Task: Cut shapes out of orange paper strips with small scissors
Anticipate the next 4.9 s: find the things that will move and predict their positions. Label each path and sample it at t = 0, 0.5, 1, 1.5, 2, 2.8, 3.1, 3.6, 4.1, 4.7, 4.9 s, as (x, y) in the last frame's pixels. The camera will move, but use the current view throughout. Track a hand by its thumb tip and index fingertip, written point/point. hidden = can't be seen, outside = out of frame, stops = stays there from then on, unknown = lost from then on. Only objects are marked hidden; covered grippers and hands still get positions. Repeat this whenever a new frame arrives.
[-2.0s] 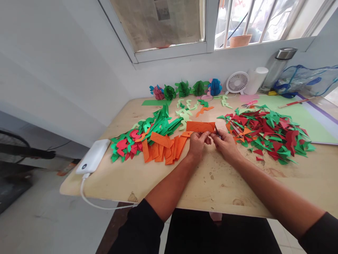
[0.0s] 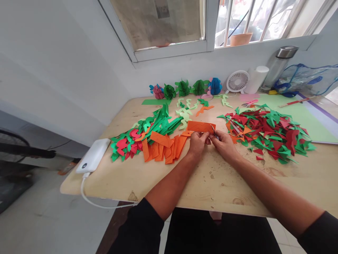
small scissors: (215, 133) (215, 133) (216, 132) (217, 132) (218, 131) (219, 132) (218, 132) (216, 137) (220, 130) (223, 134) (222, 134)
folded orange paper strip: (201, 127) (202, 127) (202, 127) (201, 127) (202, 126) (204, 126) (204, 128) (202, 129) (205, 125) (209, 124) (209, 125)
left hand: (211, 131)/(208, 142) (212, 130)/(208, 141) (212, 130)/(209, 140) (212, 129)/(208, 141) (211, 130)/(208, 139) (207, 128)/(204, 139) (203, 125)/(204, 139) (190, 124)/(196, 135) (186, 123)/(195, 129) (208, 129)/(211, 136) (210, 130)/(212, 136)
right hand: (209, 136)/(211, 142) (209, 137)/(210, 142) (210, 135)/(210, 140) (210, 134)/(211, 140) (212, 134)/(213, 139) (211, 133)/(214, 139) (211, 135)/(215, 141) (210, 136)/(214, 144) (212, 132)/(213, 137) (215, 131)/(218, 139) (215, 132)/(220, 140)

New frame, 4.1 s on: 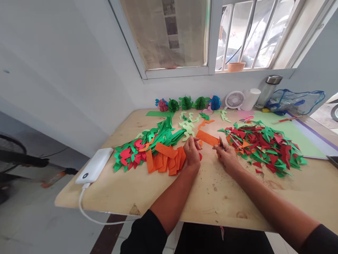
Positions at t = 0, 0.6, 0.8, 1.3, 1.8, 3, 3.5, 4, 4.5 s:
left hand: (190, 136)/(198, 141) (210, 142)/(213, 149) (212, 143)/(214, 149) (212, 143)/(211, 152) (212, 143)/(214, 149) (210, 141)/(208, 148) (173, 154)/(171, 151) unknown
right hand: (214, 145)/(214, 149) (217, 144)/(219, 151) (216, 144)/(221, 153) (216, 145)/(220, 152) (217, 145)/(219, 151) (213, 148)/(218, 156) stops

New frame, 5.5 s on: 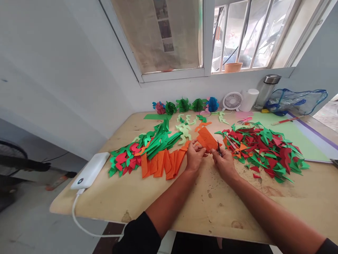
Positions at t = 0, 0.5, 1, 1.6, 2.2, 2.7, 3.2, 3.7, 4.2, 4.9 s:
folded orange paper strip: (209, 137) (206, 140) (205, 141) (205, 141) (205, 141) (201, 141) (202, 141) (204, 143) stops
left hand: (207, 148)/(198, 140) (206, 149)/(205, 144) (206, 149)/(207, 146) (206, 148)/(207, 148) (206, 146)/(206, 150) (201, 144)/(201, 148) (202, 145)/(201, 150) (204, 146)/(203, 152) (205, 146)/(204, 152) (205, 146)/(206, 154)
right hand: (211, 149)/(216, 158) (209, 150)/(212, 158) (209, 151)/(210, 157) (209, 151)/(211, 158) (208, 151)/(210, 158) (208, 151)/(209, 157) (215, 146)/(215, 146) (215, 147)/(213, 147) (214, 148)/(211, 146) (214, 149)/(211, 143)

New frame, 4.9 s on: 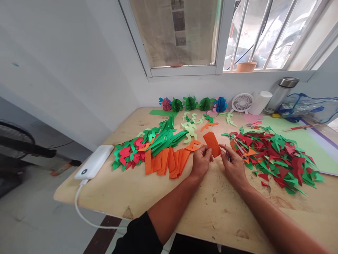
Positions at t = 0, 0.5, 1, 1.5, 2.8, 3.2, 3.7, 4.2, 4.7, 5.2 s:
left hand: (212, 148)/(212, 156) (212, 149)/(212, 156) (210, 146)/(208, 151) (213, 148)/(211, 153) (209, 146)/(210, 153) (212, 150)/(214, 156) (214, 151)/(217, 155) (214, 149)/(218, 151) (209, 145)/(209, 152) (209, 146)/(206, 150)

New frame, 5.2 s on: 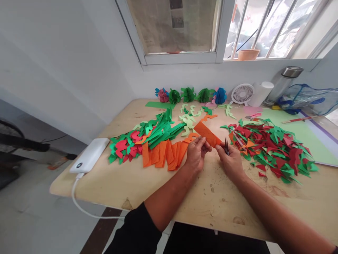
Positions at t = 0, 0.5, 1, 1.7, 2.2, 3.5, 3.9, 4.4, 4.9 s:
left hand: (208, 138)/(205, 142) (208, 139)/(206, 143) (209, 139)/(206, 144) (209, 140)/(206, 143) (211, 141)/(208, 144) (214, 143)/(211, 145) stops

